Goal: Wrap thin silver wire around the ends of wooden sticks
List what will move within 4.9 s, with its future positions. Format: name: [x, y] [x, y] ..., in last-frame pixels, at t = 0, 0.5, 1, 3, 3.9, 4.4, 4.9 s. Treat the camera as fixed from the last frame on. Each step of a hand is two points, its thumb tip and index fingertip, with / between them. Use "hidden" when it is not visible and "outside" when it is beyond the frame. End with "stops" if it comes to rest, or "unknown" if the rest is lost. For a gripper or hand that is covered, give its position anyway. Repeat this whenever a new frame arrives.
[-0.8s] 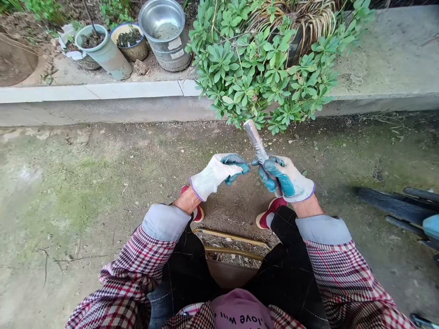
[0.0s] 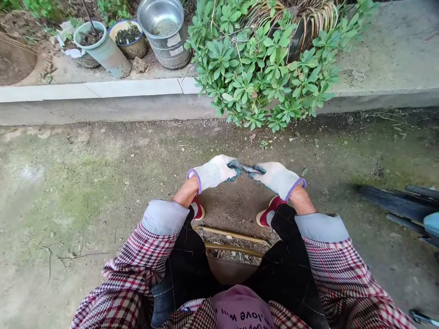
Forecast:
wooden stick wrapped with wire: [252, 170] [262, 156] [249, 181] [249, 186] [254, 155] stops
thin silver wire: [246, 169] [258, 150] [242, 180] [244, 184] [250, 150] stops
right hand: [252, 176]/[256, 179] [259, 162]/[255, 165] [250, 186]/[255, 188] [252, 195]/[252, 194] [251, 161]/[255, 163] stops

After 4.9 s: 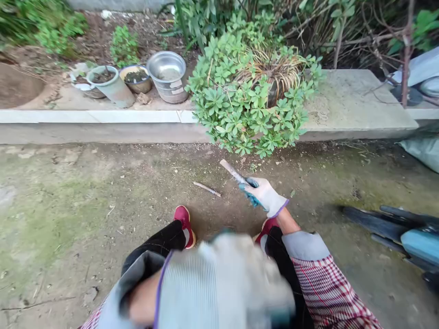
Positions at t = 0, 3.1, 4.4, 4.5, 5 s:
wooden stick wrapped with wire: [242, 181] [241, 202] [239, 197] [236, 202] [235, 207]
thin silver wire: [238, 176] [235, 199] [235, 194] [231, 199] [231, 204]
right hand: [239, 186]/[244, 189] [240, 208]/[243, 210] [237, 204]/[236, 205] [235, 210]/[234, 210] [239, 213]/[236, 213]

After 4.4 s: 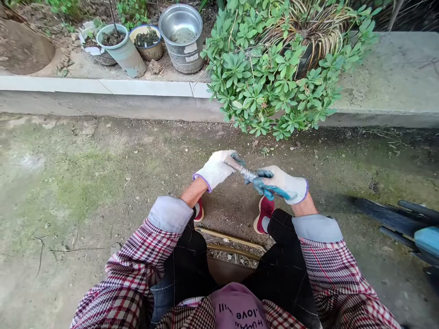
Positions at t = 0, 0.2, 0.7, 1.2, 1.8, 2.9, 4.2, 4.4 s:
wooden stick wrapped with wire: [252, 177] [249, 181] [247, 186] [288, 153] [255, 180] [251, 192] [258, 171] [269, 155]
thin silver wire: [248, 174] [244, 179] [242, 184] [287, 145] [248, 178] [246, 191] [253, 170] [265, 152]
left hand: [239, 166]/[236, 167] [239, 161]/[235, 163] [234, 162]/[235, 160] [247, 164]/[242, 169] [242, 172]/[240, 176] [243, 176]/[240, 179] [239, 174]/[241, 177] [242, 173]/[246, 176]
right hand: [250, 184]/[247, 185] [247, 189]/[245, 190] [252, 192]/[248, 193] [292, 155]/[276, 161] [251, 188]/[260, 187] [254, 199]/[260, 200] [256, 177]/[262, 179] [262, 160]/[269, 164]

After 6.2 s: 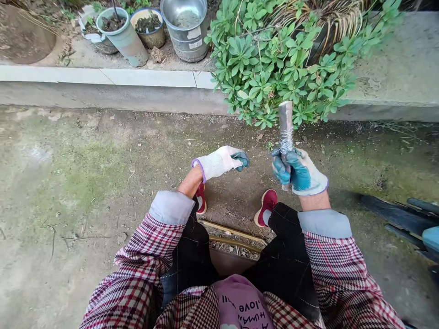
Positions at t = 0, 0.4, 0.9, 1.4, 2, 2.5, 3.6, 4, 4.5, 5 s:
wooden stick wrapped with wire: [286, 148] [245, 191] [264, 153] [282, 149] [260, 165] [265, 156] [258, 166] [260, 153] [249, 186] [251, 183]
thin silver wire: [285, 142] [241, 189] [261, 149] [280, 142] [254, 163] [262, 151] [252, 165] [258, 149] [245, 184] [261, 149]
right hand: [282, 156]/[272, 157] [248, 196]/[254, 196] [258, 158]/[264, 162] [278, 156]/[269, 158] [258, 171]/[262, 173] [261, 162]/[261, 164] [257, 171]/[263, 173] [256, 160]/[262, 164] [251, 194]/[255, 193] unknown

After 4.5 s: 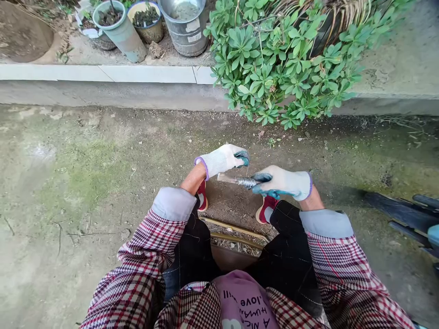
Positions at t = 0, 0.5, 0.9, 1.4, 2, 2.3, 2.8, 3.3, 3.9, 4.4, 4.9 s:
wooden stick wrapped with wire: [250, 183] [252, 180] [253, 177] [264, 165] [279, 149] [248, 186] [257, 167] [263, 149] [265, 148] [262, 168] [258, 165]
thin silver wire: [246, 181] [262, 146] [250, 175] [252, 163] [277, 143] [244, 185] [251, 166] [260, 145] [261, 144] [258, 166] [253, 164]
left hand: [243, 163]/[243, 165] [243, 162]/[249, 164] [240, 163]/[241, 165] [241, 164]/[243, 168] [243, 162]/[249, 164] [242, 163]/[244, 167] [240, 159]/[241, 163] [250, 157]/[253, 156] [253, 161]/[254, 161] [251, 166]/[250, 165] [242, 163]/[247, 164]

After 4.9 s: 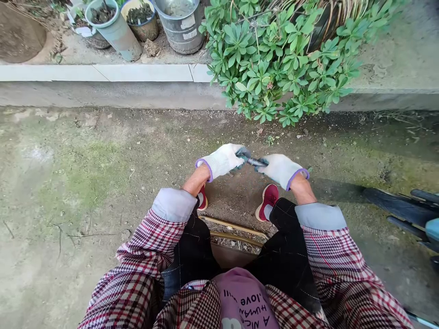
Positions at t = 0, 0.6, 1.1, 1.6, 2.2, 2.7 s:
wooden stick wrapped with wire: [257, 163] [260, 151] [261, 149] [254, 153] [248, 147] [245, 154]
thin silver wire: [252, 162] [256, 148] [257, 145] [248, 144] [243, 139] [254, 147]
left hand: [240, 162]/[245, 162] [245, 161]/[246, 164] [250, 143]/[248, 134] unknown
right hand: [257, 166]/[260, 168] [255, 157]/[261, 160] [256, 155]/[258, 159] [247, 154]/[251, 161] [246, 157]/[249, 157] [251, 159]/[249, 155]

